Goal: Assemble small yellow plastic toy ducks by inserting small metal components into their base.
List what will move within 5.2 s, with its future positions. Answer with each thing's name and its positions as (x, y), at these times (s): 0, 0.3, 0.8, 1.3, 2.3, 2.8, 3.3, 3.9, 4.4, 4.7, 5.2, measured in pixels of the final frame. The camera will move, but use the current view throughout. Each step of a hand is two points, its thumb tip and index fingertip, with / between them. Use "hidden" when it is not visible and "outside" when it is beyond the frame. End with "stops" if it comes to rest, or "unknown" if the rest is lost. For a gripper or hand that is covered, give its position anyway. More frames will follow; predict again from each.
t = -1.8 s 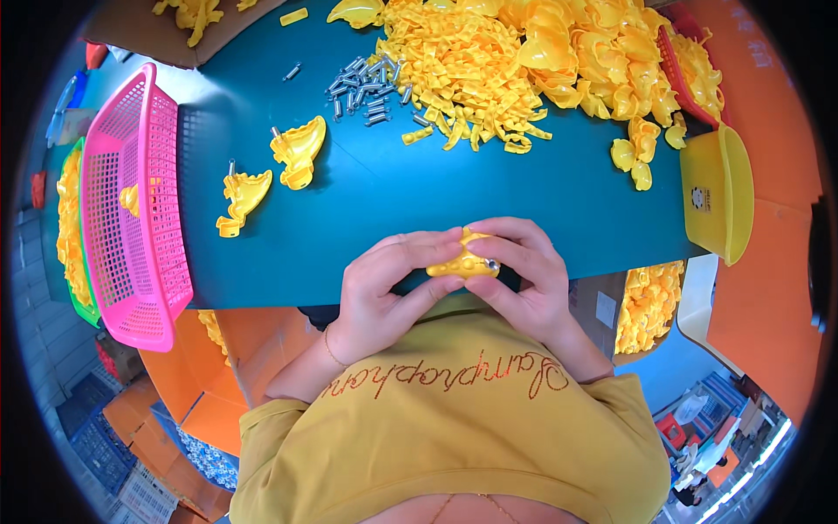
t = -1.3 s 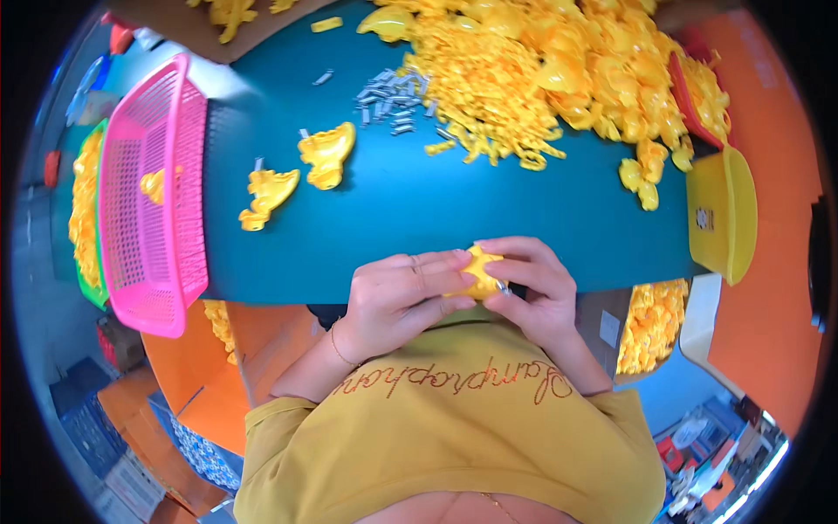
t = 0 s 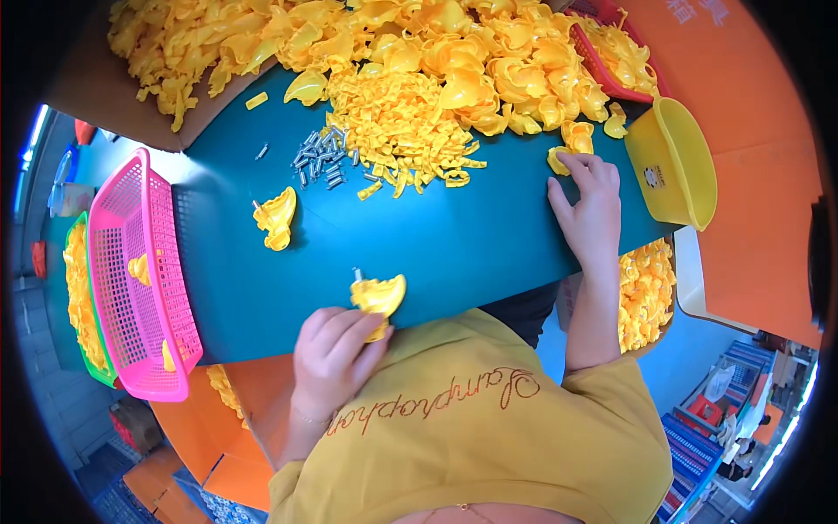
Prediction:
yellow duck shell with metal pin: (378, 297) (418, 281) stops
small rounded yellow duck piece: (559, 160) (547, 185) (443, 275) (406, 282) (398, 291) (400, 286) (399, 291) (396, 279) hidden hidden hidden
yellow duck half shell: hidden hidden hidden hidden hidden hidden hidden (491, 230) (430, 284) (426, 283) (424, 279)
left hand: (382, 331)/(374, 319) (429, 324)/(413, 289) (428, 322)/(413, 260) (436, 317)/(417, 252) (428, 322)/(414, 258) (435, 324)/(413, 254) (431, 318)/(411, 254) (425, 316)/(407, 248) (426, 315)/(410, 244) stops
right hand: (552, 178)/(557, 163) (529, 191)/(550, 191) (467, 287)/(460, 242) (437, 302)/(424, 270) (453, 255)/(448, 228) (500, 111)/(500, 99) (446, 16)/outside (505, 237)/(509, 189) (444, 326)/(430, 264) stops

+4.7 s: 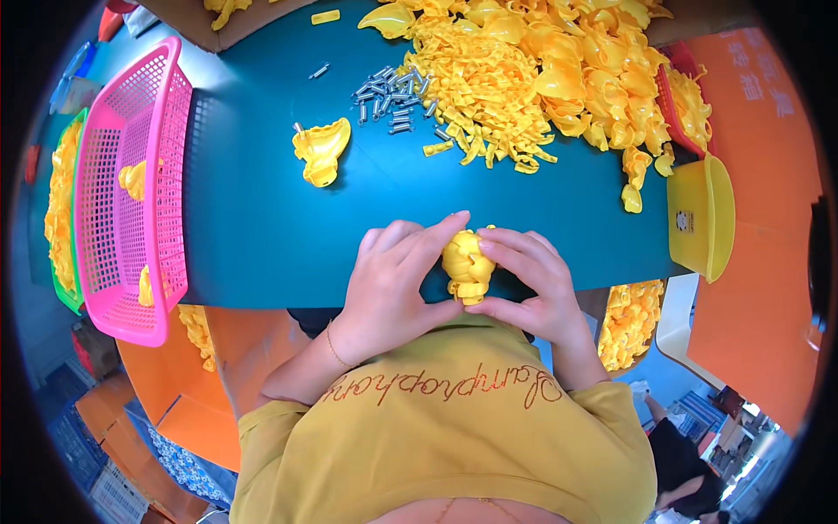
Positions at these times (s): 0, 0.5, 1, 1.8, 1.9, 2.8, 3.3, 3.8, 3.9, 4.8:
yellow duck half shell: (478, 263) (476, 258) (523, 213) (523, 213) (525, 212) (496, 241) (517, 250) (478, 266) (476, 265) (472, 259)
right hand: (470, 311)/(478, 246) (472, 307)/(479, 242) (511, 258)/(539, 202) (506, 261)/(517, 235) (527, 244)/(547, 199) (500, 288)/(513, 235) (508, 300)/(524, 234) (474, 305)/(484, 254) (475, 303)/(485, 253) (478, 298)/(476, 244)

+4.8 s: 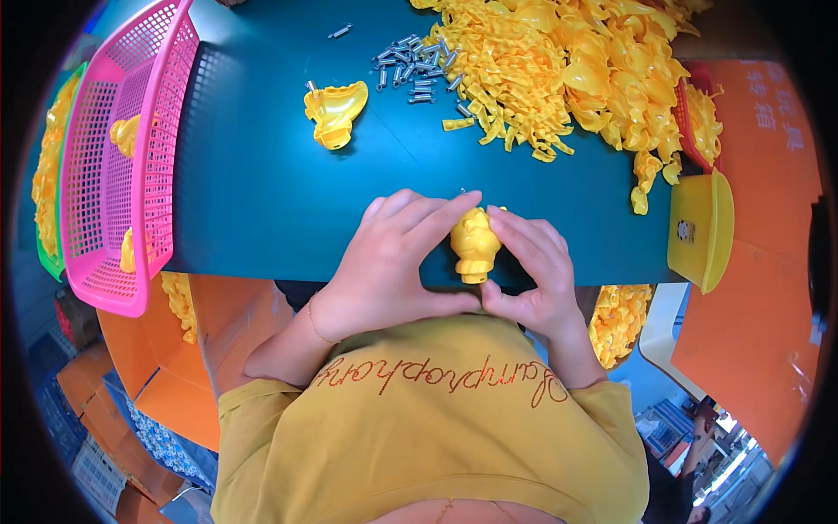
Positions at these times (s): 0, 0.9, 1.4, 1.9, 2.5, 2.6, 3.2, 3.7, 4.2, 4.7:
yellow duck shell with metal pin: (471, 242) (474, 259) (483, 257) (478, 253) (412, 245) (199, 199) hidden hidden hidden (147, 207)
yellow duck shell with metal pin: (335, 111) (335, 111) (335, 111) (335, 111) (335, 111) (335, 111) (335, 111) (361, 141) (453, 226) (469, 246)
small rounded yellow duck piece: (639, 200) (639, 200) (639, 200) (639, 200) (639, 200) (639, 200) (639, 200) (627, 211) (556, 220) (497, 232)
left hand: (469, 286)/(482, 195) (464, 291)/(474, 222) (466, 283)/(478, 223) (477, 289)/(474, 218) (423, 288)/(376, 200) (257, 223)/(176, 170) (136, 205)/(105, 190) (353, 190)/(349, 167) (436, 275)/(450, 246) (464, 289)/(463, 205)
right hand: (481, 284)/(486, 227) (469, 286)/(481, 237) (475, 282)/(482, 253) (486, 286)/(489, 229) (492, 290)/(496, 220) (499, 274)/(506, 209) (539, 208)/(543, 195) (616, 220)/(627, 214) (527, 235)/(533, 208) (491, 258)/(499, 205)

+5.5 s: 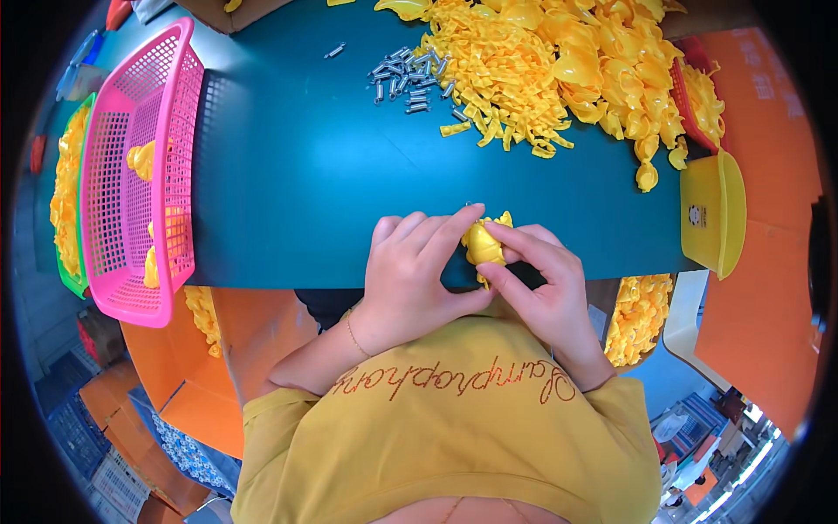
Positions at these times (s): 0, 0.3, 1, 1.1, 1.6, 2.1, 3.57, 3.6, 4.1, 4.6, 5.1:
yellow duck shell with metal pin: (487, 241) (488, 241) (488, 240) (486, 241) (482, 254) (484, 245) (491, 257) stops
small rounded yellow duck piece: (482, 242) (481, 244) (478, 243) (478, 245) (468, 256) (474, 249) (481, 262) stops
yellow duck half shell: hidden hidden hidden hidden hidden hidden (401, 128) (392, 114) (533, 79) (387, 183) (395, 177)
left hand: (480, 280)/(484, 210) (479, 282)/(486, 211) (484, 280)/(484, 209) (485, 283)/(484, 209) (463, 291)/(482, 219) (473, 280)/(483, 208) (477, 287)/(498, 225) (477, 287)/(497, 224) stops
right hand: (484, 274)/(484, 227) (482, 278)/(482, 233) (478, 270)/(481, 228) (476, 269)/(478, 226) (554, 155)/(553, 137) outside (442, 147)/(440, 133) (437, 127)/(436, 112) (557, 63)/(547, 87) (431, 175)/(405, 171) outside

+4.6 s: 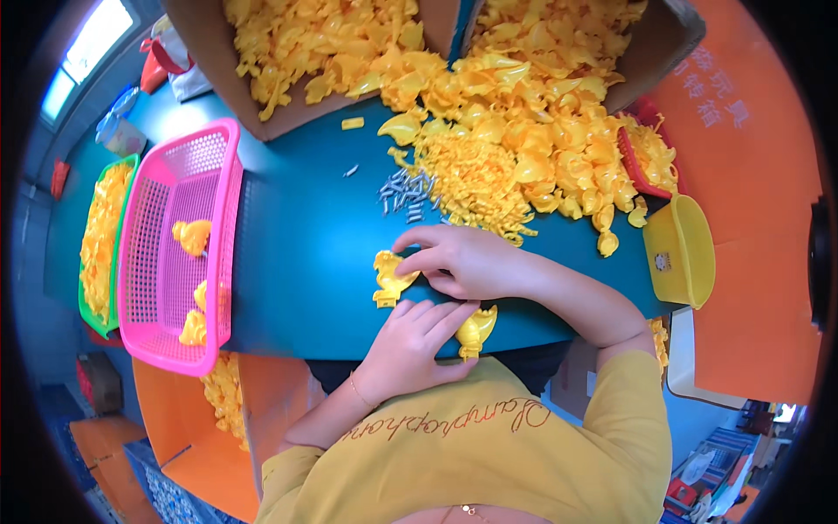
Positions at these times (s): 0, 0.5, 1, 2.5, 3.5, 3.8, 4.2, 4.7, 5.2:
yellow duck half shell: hidden hidden (577, 212) (570, 259) stops
left hand: (469, 357)/(477, 303) (469, 357)/(475, 302) (465, 357)/(474, 300) (462, 349)/(470, 288) (461, 350)/(467, 283) (464, 351)/(467, 283) (464, 350)/(467, 285) (481, 354)/(474, 289) (474, 374)/(474, 307)
right hand: (427, 269)/(407, 267) (507, 87)/(489, 54) (587, 223)/(570, 189) (489, 361)/(497, 302) (483, 358)/(472, 305) (487, 356)/(477, 306) (490, 355)/(479, 311) (472, 347)/(486, 297) (483, 372)/(493, 302)

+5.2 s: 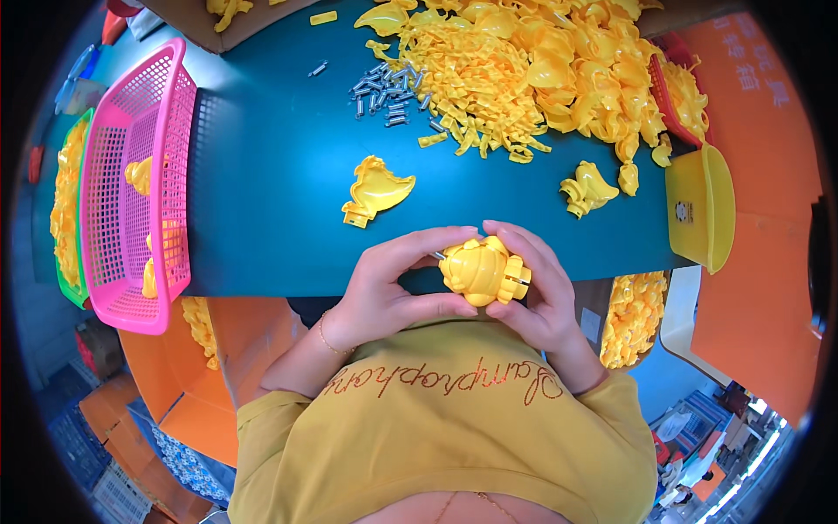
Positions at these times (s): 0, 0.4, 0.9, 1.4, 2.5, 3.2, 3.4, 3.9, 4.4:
yellow duck shell with metal pin: (481, 271) (486, 293) (485, 241) (491, 271) (498, 272) (485, 230) (480, 228) (470, 256) (471, 267)
left hand: (466, 319)/(469, 236) (476, 337)/(479, 257) (465, 272)/(458, 205) (482, 317)/(485, 237) (489, 322)/(487, 246) (495, 304)/(445, 183) (493, 293)/(443, 173) (463, 297)/(458, 220) (465, 306)/(455, 227)
right hand: (477, 318)/(494, 231) (488, 328)/(491, 248) (484, 278)/(508, 239) (497, 296)/(512, 236) (516, 289)/(509, 229) (473, 272)/(515, 246) (462, 271)/(500, 250) (477, 305)/(502, 253) (475, 290)/(478, 241)

